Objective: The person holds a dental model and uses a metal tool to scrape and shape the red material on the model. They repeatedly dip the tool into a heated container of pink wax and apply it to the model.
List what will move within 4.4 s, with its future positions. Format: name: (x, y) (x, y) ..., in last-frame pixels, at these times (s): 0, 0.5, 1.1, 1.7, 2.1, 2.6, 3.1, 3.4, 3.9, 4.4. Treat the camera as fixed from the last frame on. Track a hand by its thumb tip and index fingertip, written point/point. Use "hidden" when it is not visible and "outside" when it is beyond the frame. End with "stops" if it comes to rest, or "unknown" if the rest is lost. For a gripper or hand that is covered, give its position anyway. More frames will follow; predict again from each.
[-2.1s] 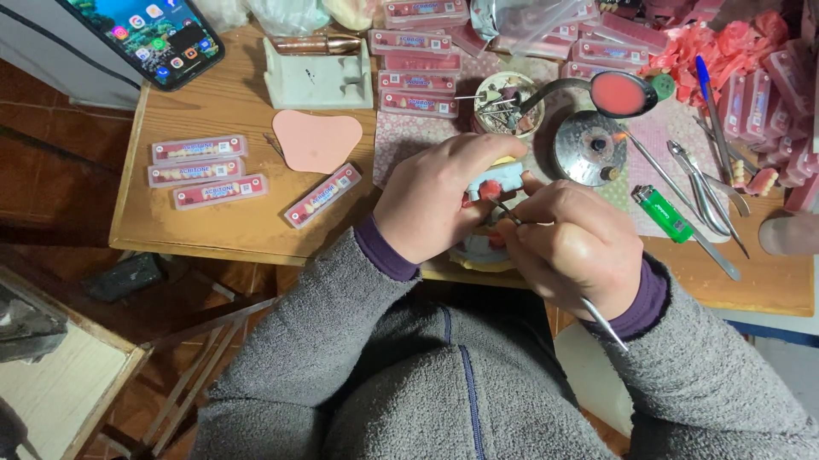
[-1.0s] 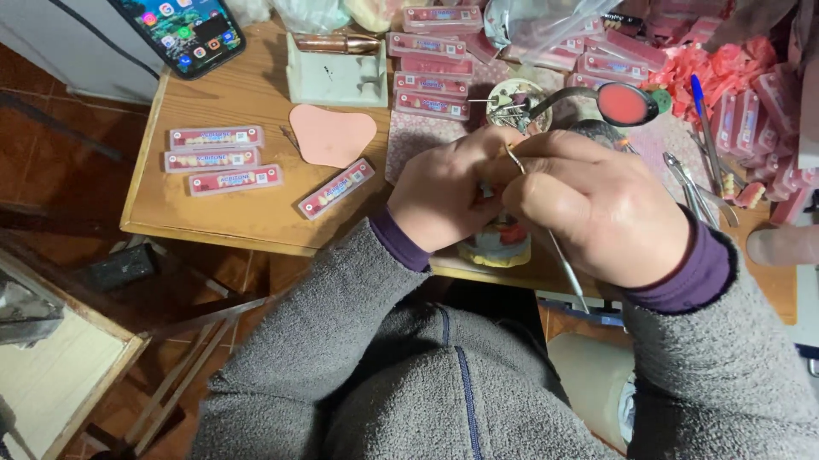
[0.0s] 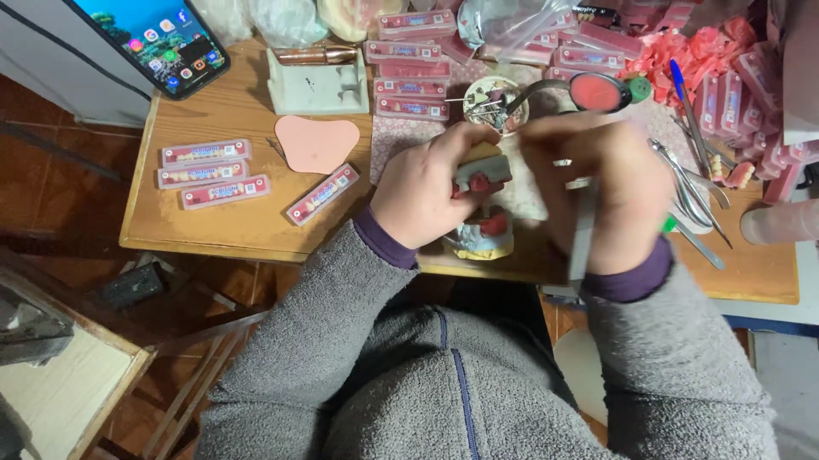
dental model on hinged articulator: (481, 202) (485, 201) (483, 202) (470, 235) (481, 201) (479, 202) (488, 188) (491, 193) (486, 191) (485, 197)
metal wax carving tool: (585, 211) (686, 120) (599, 217) (488, 210) (705, 140) (701, 124) (655, 212) (649, 206) (640, 198) (652, 208)
left hand: (493, 187)/(490, 134) (506, 184)/(502, 137) (494, 188)/(495, 134) (492, 190)/(491, 135) (497, 188)/(493, 138) (501, 203)/(495, 141) (509, 192)/(489, 125) (487, 192)/(493, 124) (473, 188)/(476, 118) (470, 192)/(479, 126)
right hand: (536, 145)/(571, 160) (649, 85)/(680, 99) (551, 157)/(583, 160) (483, 192)/(477, 177) (679, 117)/(691, 120) (664, 86)/(699, 98) (682, 199)/(692, 181) (639, 200)/(652, 182) (654, 212)/(668, 204) (648, 244)/(671, 248)

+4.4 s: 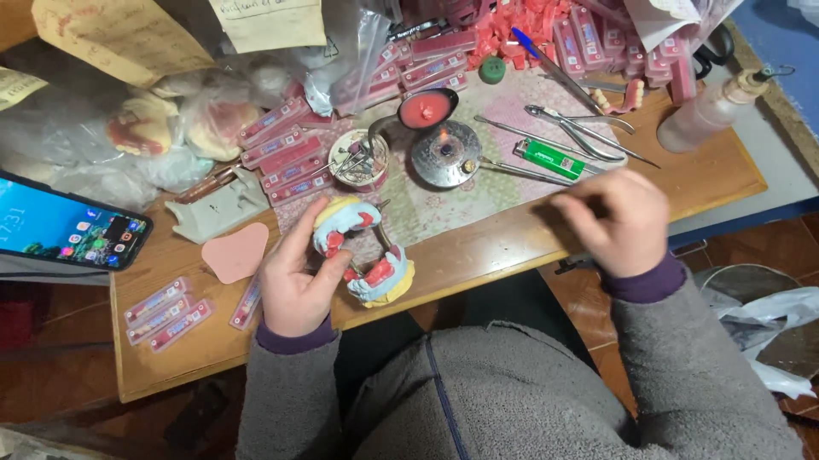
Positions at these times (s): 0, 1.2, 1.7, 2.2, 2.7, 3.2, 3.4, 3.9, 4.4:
translucent plastic squeeze bottle: (704, 115) (704, 115) (635, 137) (489, 156) (488, 163) (494, 158) (495, 158) (498, 159) (601, 142)
left hand: (347, 252)/(321, 197) (345, 253)/(325, 199) (350, 248)/(330, 195) (351, 248)/(327, 196) (350, 249)/(327, 197) (351, 250)/(326, 197) (351, 250)/(326, 197) (352, 250)/(329, 196) (354, 244)/(338, 191)
right hand: (557, 198)/(580, 192) (695, 125)/(763, 108) (616, 150)/(643, 125) (491, 145)/(494, 148) (494, 144)/(490, 152) (500, 137)/(494, 149) (502, 137)/(495, 148) (505, 137)/(498, 148) (625, 141)/(600, 122)

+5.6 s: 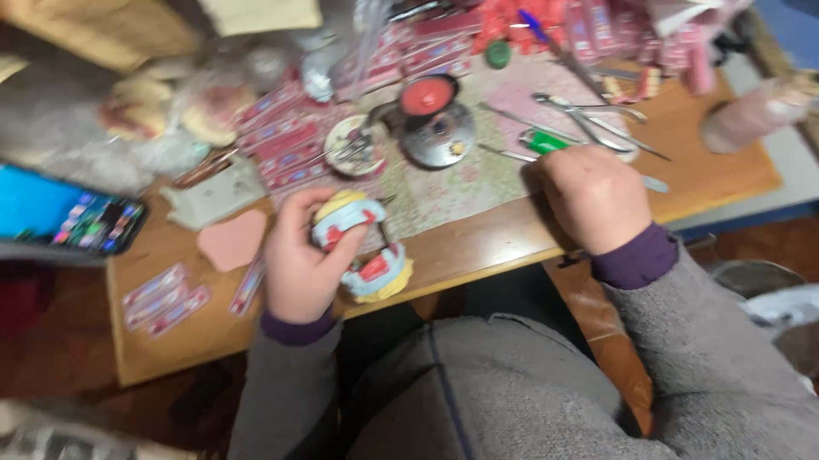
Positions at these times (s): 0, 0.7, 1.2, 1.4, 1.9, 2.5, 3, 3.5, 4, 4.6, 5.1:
dental model on hinged articulator: (362, 245) (360, 258) (386, 255) (383, 254) stops
metal wax carving tool: (522, 156) (514, 137) (508, 123) stops
left hand: (359, 228)/(332, 192) (371, 240)/(341, 197) (383, 249)/(356, 197) (380, 252)/(354, 197) (374, 244)/(350, 193) stops
right hand: (542, 179)/(548, 175) (580, 184)/(562, 162) (489, 113)/(470, 107) (515, 98)/(487, 102) (515, 103)/(499, 105) (518, 96)/(500, 109) (516, 103)/(500, 111) (517, 100)/(501, 109) (515, 102)/(501, 107) (509, 103)/(495, 107) (508, 103)/(494, 107)

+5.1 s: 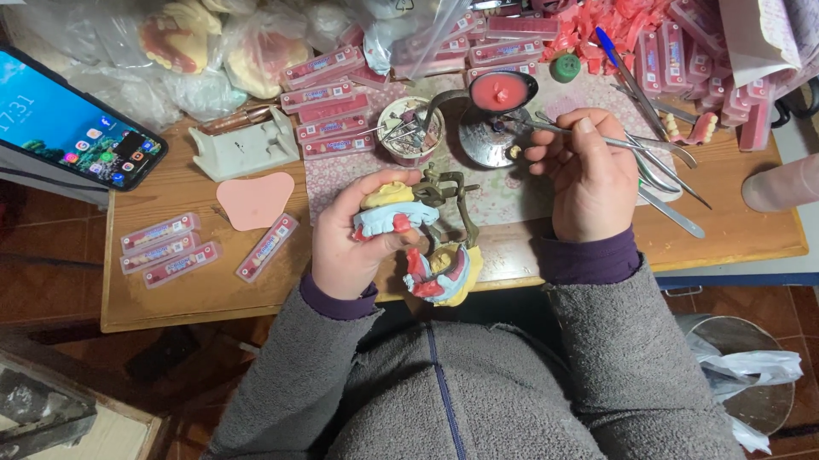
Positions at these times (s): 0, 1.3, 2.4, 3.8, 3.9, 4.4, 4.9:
right hand: (587, 120)/(570, 122) (590, 121)/(573, 122) (597, 128)/(576, 139) (594, 121)/(576, 126) (598, 123)/(579, 132) (591, 116)/(570, 113) (589, 118)/(569, 113)

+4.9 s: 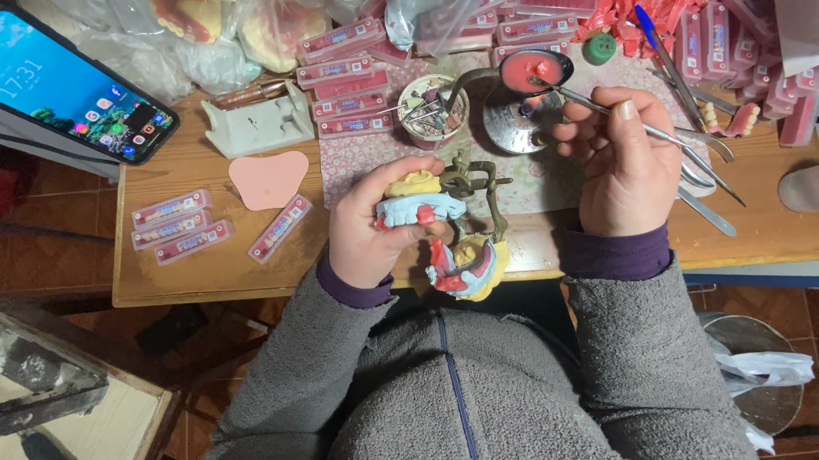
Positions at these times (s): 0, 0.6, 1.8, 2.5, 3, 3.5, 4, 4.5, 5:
right hand: (629, 102)/(607, 97) (635, 102)/(601, 106) (634, 105)/(605, 107) (631, 106)/(602, 111) (632, 106)/(602, 111) (633, 107)/(605, 114) (629, 102)/(608, 96) stops

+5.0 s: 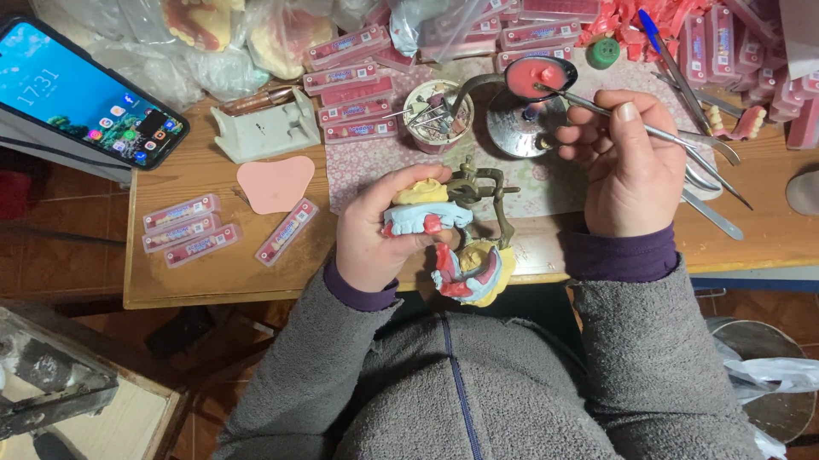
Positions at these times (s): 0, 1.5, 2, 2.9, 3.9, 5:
dental model on hinged articulator: (453, 236) (453, 236) (448, 240) (449, 238) (475, 240) (466, 246)
metal wax carving tool: (637, 125) (635, 122) (543, 214) (551, 263) (551, 198) (572, 186)
left hand: (448, 234)/(434, 169) (448, 236)/(434, 168) (445, 234)/(434, 172) (447, 230)/(427, 168) (496, 233)/(479, 167) (489, 261)/(472, 183)
right hand: (629, 104)/(608, 101) (631, 105)/(610, 101) (556, 211)/(535, 213) (533, 262)/(534, 252) (507, 244)/(543, 206) (531, 223)/(573, 198)

